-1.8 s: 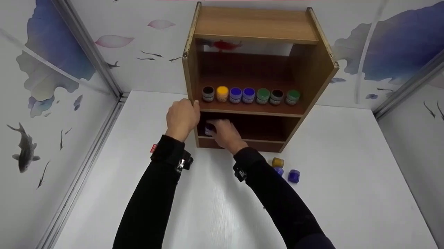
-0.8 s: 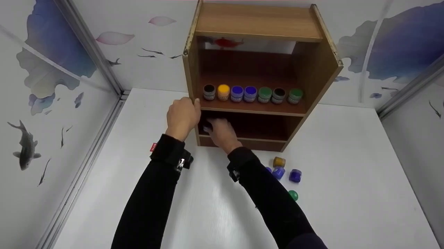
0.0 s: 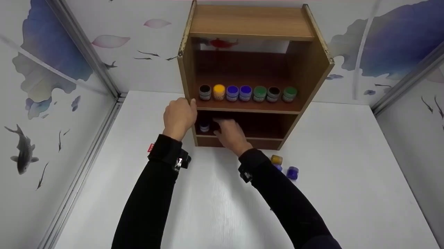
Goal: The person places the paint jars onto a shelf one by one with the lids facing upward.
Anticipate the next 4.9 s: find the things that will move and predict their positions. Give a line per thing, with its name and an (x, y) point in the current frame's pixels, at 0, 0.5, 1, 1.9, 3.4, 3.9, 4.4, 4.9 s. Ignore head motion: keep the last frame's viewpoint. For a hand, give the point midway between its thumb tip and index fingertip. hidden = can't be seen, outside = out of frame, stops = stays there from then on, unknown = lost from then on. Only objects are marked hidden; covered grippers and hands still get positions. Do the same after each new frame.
green paint jar: hidden (253, 171) (253, 171) (254, 172) (251, 167) (250, 166) (248, 164) (246, 162)
right hand: (217, 126) (234, 134) (247, 145) (253, 166) (250, 169) (250, 168) (250, 165) (251, 160)

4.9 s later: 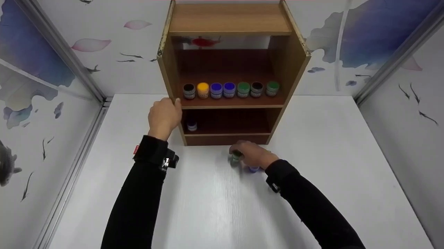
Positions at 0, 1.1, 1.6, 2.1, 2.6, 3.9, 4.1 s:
green paint jar: (235, 158) (226, 140) (215, 131) (206, 124) stops
right hand: (241, 156) (229, 139) (217, 130) (209, 124) (206, 123) (220, 127) (227, 131)

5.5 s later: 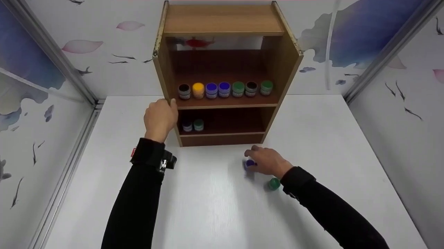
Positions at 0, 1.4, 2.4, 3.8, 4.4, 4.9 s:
blue paint jar: (250, 165) (247, 164) (246, 164) (246, 161) (245, 156) (241, 148)
right hand: (250, 164) (248, 166) (247, 165) (249, 161) (249, 156) (243, 147)

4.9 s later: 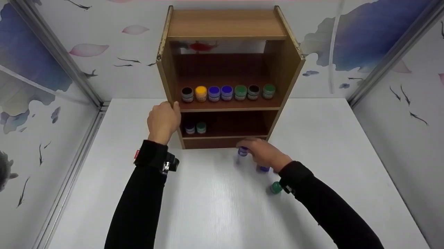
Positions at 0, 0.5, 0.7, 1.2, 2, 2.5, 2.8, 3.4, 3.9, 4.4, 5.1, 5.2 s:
blue paint jar: (243, 151) (236, 143) (234, 141) (224, 134) (212, 127) stops
right hand: (246, 150) (240, 142) (237, 140) (228, 134) (215, 126) (214, 126) (214, 127) (224, 129) (244, 144) (264, 154) (265, 160) (265, 161)

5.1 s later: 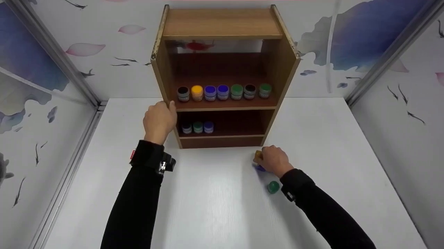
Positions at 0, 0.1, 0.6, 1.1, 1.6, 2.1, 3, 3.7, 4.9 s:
blue paint jar: (260, 167) (260, 168) (260, 169) (260, 166) (261, 165) (262, 165) (259, 168) (253, 167) (238, 141)
right hand: (262, 160) (262, 161) (260, 162) (259, 165) (262, 164) (261, 165) (258, 164) (253, 165) (238, 139)

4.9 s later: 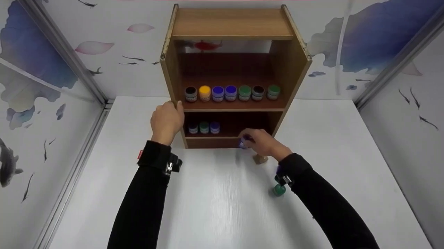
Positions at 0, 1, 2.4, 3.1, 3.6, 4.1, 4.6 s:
blue paint jar: (245, 142) (228, 127) stops
right hand: (244, 140) (228, 126) (237, 129) (264, 150) (282, 158) (278, 161) (270, 158)

